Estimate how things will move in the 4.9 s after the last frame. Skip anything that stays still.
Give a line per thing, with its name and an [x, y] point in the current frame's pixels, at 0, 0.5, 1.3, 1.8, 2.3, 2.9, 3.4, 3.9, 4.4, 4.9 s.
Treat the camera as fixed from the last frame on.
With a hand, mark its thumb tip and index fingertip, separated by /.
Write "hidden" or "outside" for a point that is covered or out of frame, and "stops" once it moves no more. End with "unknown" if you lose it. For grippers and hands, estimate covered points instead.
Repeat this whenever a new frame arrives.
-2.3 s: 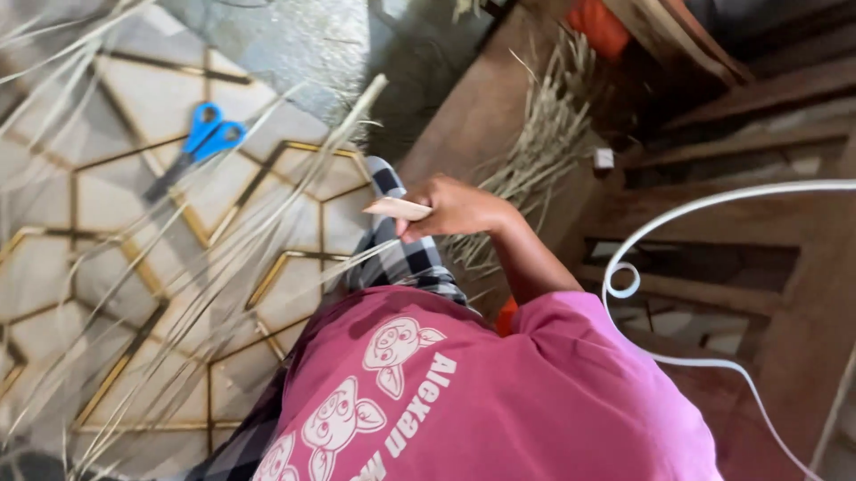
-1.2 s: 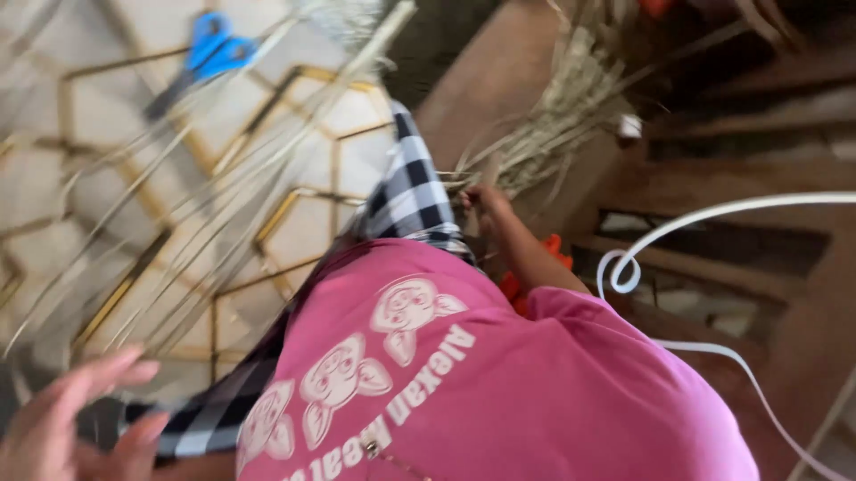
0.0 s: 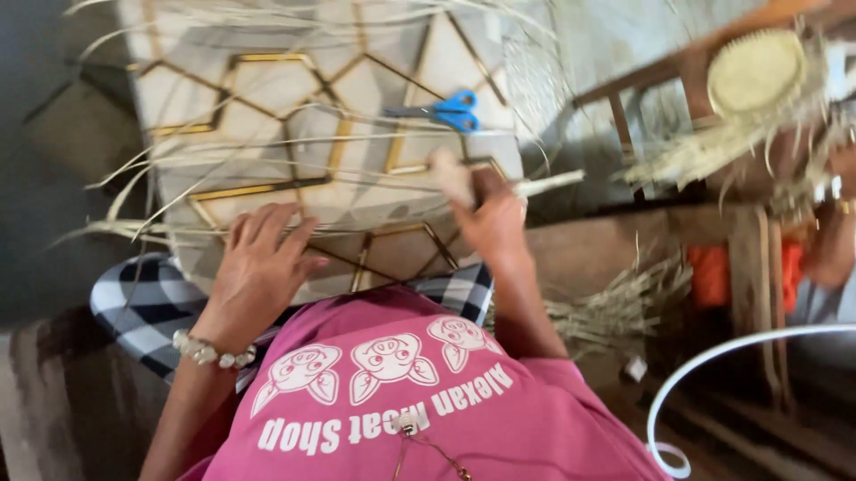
wooden scraper stick: [457, 184] [399, 208] [400, 202] [398, 199] [398, 204] [562, 221] [590, 225] [581, 193] [454, 223] [460, 195]
long dried straw strip: hidden hidden hidden hidden hidden [466, 140] [328, 219] [316, 225] [402, 216] [359, 121]
left hand: [324, 259]/[315, 221] outside [377, 8]/outside outside outside [439, 121]/[438, 120] unknown
right hand: [452, 199]/[469, 183] [411, 220]/[405, 188] [407, 203]/[406, 182] [406, 196]/[408, 179] [411, 208]/[411, 189] [562, 202]/[543, 199] [593, 199]/[584, 196] [559, 168]/[558, 166] [397, 210]/[391, 202] [421, 206]/[429, 175]

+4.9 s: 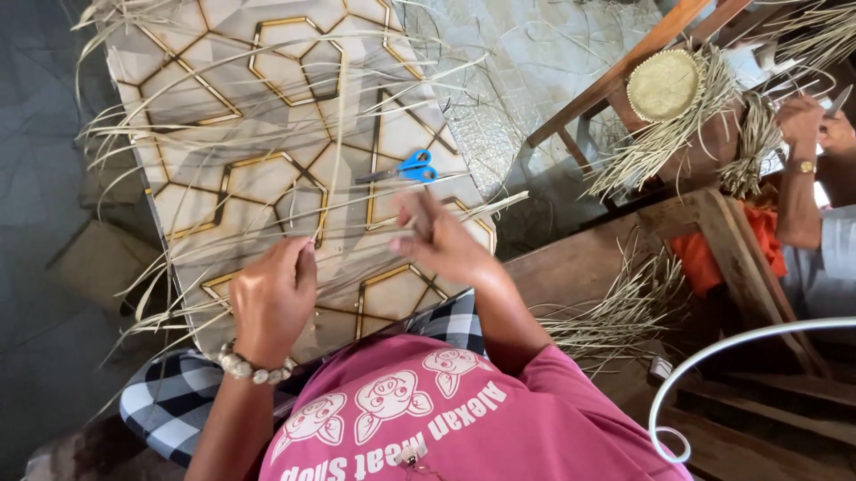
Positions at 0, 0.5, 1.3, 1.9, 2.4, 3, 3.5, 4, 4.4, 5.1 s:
wooden scraper stick: [423, 219] [379, 242] [424, 99] [462, 170] [364, 237] [360, 246] [370, 231] [482, 107] [382, 247] [398, 247]
long dried straw strip: [330, 180] [343, 243] [369, 228] [308, 234] [328, 240] [334, 244] [351, 250] stops
left hand: [312, 247]/[314, 247] [348, 252]/[347, 267] [340, 297]/[346, 309] [287, 277]/[301, 278] [333, 255]/[335, 250] [338, 253]/[341, 254] [351, 264]/[356, 271] [334, 308]/[338, 317] [354, 264]/[353, 273] [350, 265]/[351, 270]
right hand: [393, 234]/[395, 210] [348, 249]/[368, 246] [405, 105]/[422, 126] [443, 166]/[460, 145] [339, 231]/[356, 238] [331, 248]/[345, 245] [340, 233]/[358, 230] [458, 107]/[459, 126] [347, 263]/[352, 255] [365, 252]/[364, 256]

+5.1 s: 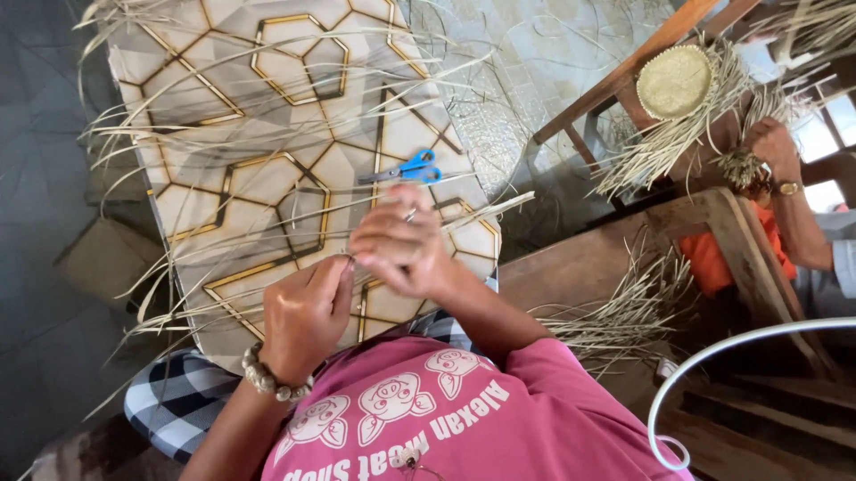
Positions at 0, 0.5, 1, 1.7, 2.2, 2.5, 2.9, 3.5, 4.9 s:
wooden scraper stick: [396, 251] [372, 247] [473, 130] [385, 258] [400, 212] [673, 174] [416, 228] [416, 151] [382, 276]
long dried straw strip: [350, 257] [344, 250] [379, 249] [356, 260] [360, 254] [341, 248] [337, 253] [379, 260] [345, 281]
left hand: [348, 269]/[348, 273] [349, 260]/[351, 276] [333, 312]/[336, 327] [365, 273]/[355, 296] [352, 276]/[353, 275] [339, 276]/[344, 280] [338, 277]/[339, 276] [363, 304]/[370, 309] [341, 292]/[345, 289]
right hand: [362, 257]/[362, 260] [346, 254]/[355, 252] [453, 127]/[455, 150] [354, 265]/[365, 264] [384, 222]/[397, 233] [718, 216]/[692, 147] [378, 247]/[365, 237] [390, 163]/[408, 173] [355, 289]/[336, 273]

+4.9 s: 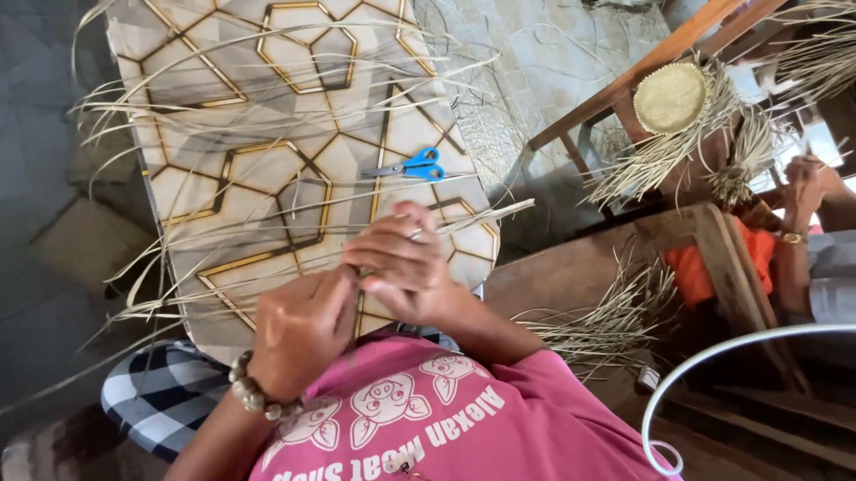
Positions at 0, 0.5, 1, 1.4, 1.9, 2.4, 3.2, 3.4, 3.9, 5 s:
wooden scraper stick: [399, 267] [484, 163] [584, 148] [371, 279] [387, 277] [558, 189] [575, 253] [673, 234] [465, 273] [398, 206]
long dried straw strip: [358, 271] [395, 275] [380, 284] [319, 272] [328, 273] [408, 251] [468, 270] [479, 243] [421, 262] [353, 232]
left hand: [353, 282]/[356, 279] [345, 351]/[357, 351] [229, 402]/[241, 377] [320, 282]/[326, 284] [361, 299]/[361, 278] [333, 307]/[343, 297] [424, 296]/[433, 284] [373, 286]/[385, 277] [413, 273]/[404, 293] [342, 245]/[351, 231]
right hand: [372, 279]/[351, 262] [461, 153]/[478, 154] [563, 135]/[541, 147] [351, 283]/[353, 282] [341, 283]/[346, 273] [524, 185]/[522, 191] [521, 258]/[516, 261] [649, 204]/[635, 211] [432, 269]/[422, 271] [377, 226]/[380, 226]

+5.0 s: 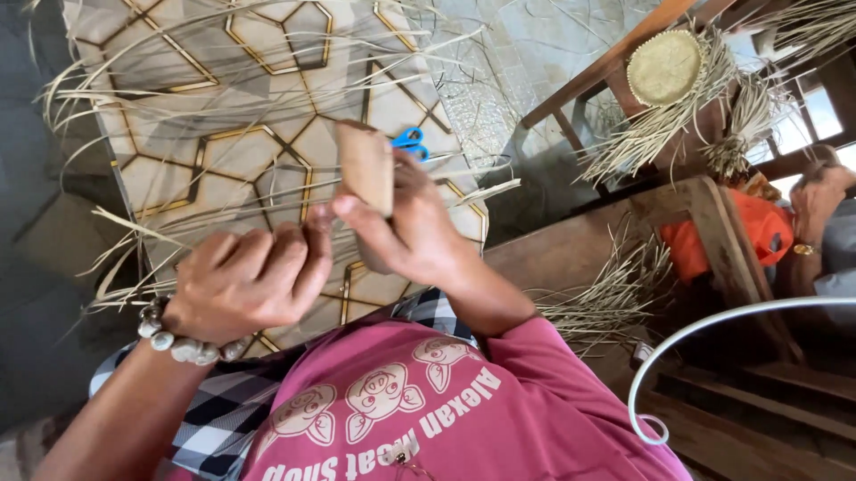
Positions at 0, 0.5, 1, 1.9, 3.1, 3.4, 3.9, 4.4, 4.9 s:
wooden scraper stick: [368, 184] [470, 99] [378, 281] [344, 195] [361, 188] [436, 75] [374, 281] [449, 86] [377, 195]
long dried straw strip: [321, 214] [242, 249] [322, 262] [281, 239] [328, 241] [334, 263] [316, 263] [337, 253] [325, 222]
left hand: [309, 228]/[319, 212] [28, 401]/[24, 407] [309, 262]/[300, 270] [251, 239]/[250, 210] [319, 274]/[324, 267] [295, 357]/[305, 344] [302, 262]/[314, 277] [307, 344]/[313, 340] [307, 240]/[313, 226]
right hand: [344, 206]/[351, 207] [452, 88]/[454, 120] [340, 272]/[316, 236] [298, 201]/[315, 195] [332, 173]/[325, 181] [414, 72]/[409, 85] [338, 273]/[314, 241] [424, 73]/[409, 92] [334, 200]/[336, 198]

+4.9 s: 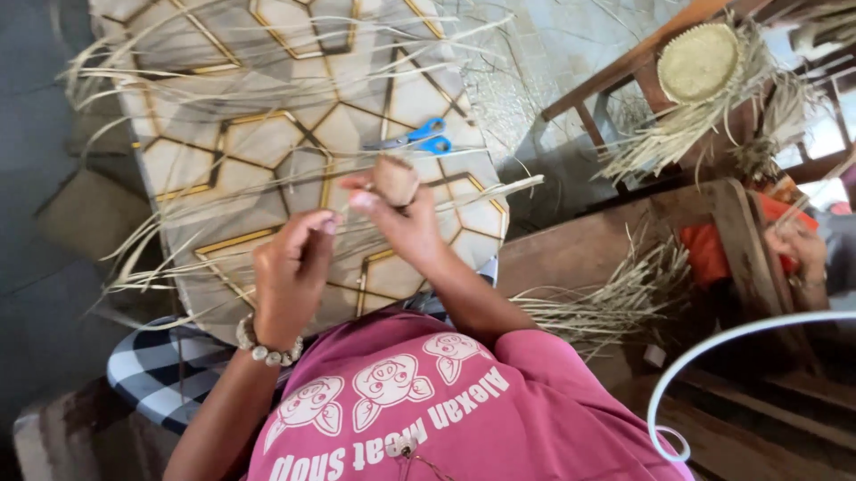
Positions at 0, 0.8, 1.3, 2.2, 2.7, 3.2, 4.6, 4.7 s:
wooden scraper stick: [396, 184] [429, 133] [432, 220] [366, 328] [443, 204] [523, 76] [478, 208] [429, 283]
long dried straw strip: [342, 211] [327, 193] [413, 175] [368, 202] [401, 198] [386, 212] [339, 253] [348, 262]
left hand: [324, 229]/[330, 215] [323, 229]/[324, 225] [404, 194]/[406, 183] [382, 119]/[379, 107] [389, 209]/[393, 220] [333, 280]/[339, 285] [315, 263]/[328, 277] [337, 261]/[340, 269]
right hand: [352, 188]/[354, 186] [396, 153]/[391, 166] [381, 230]/[388, 222] [373, 318]/[360, 317] [409, 203]/[400, 199] [503, 59]/[498, 85] [482, 159]/[456, 155] [394, 267]/[360, 236]

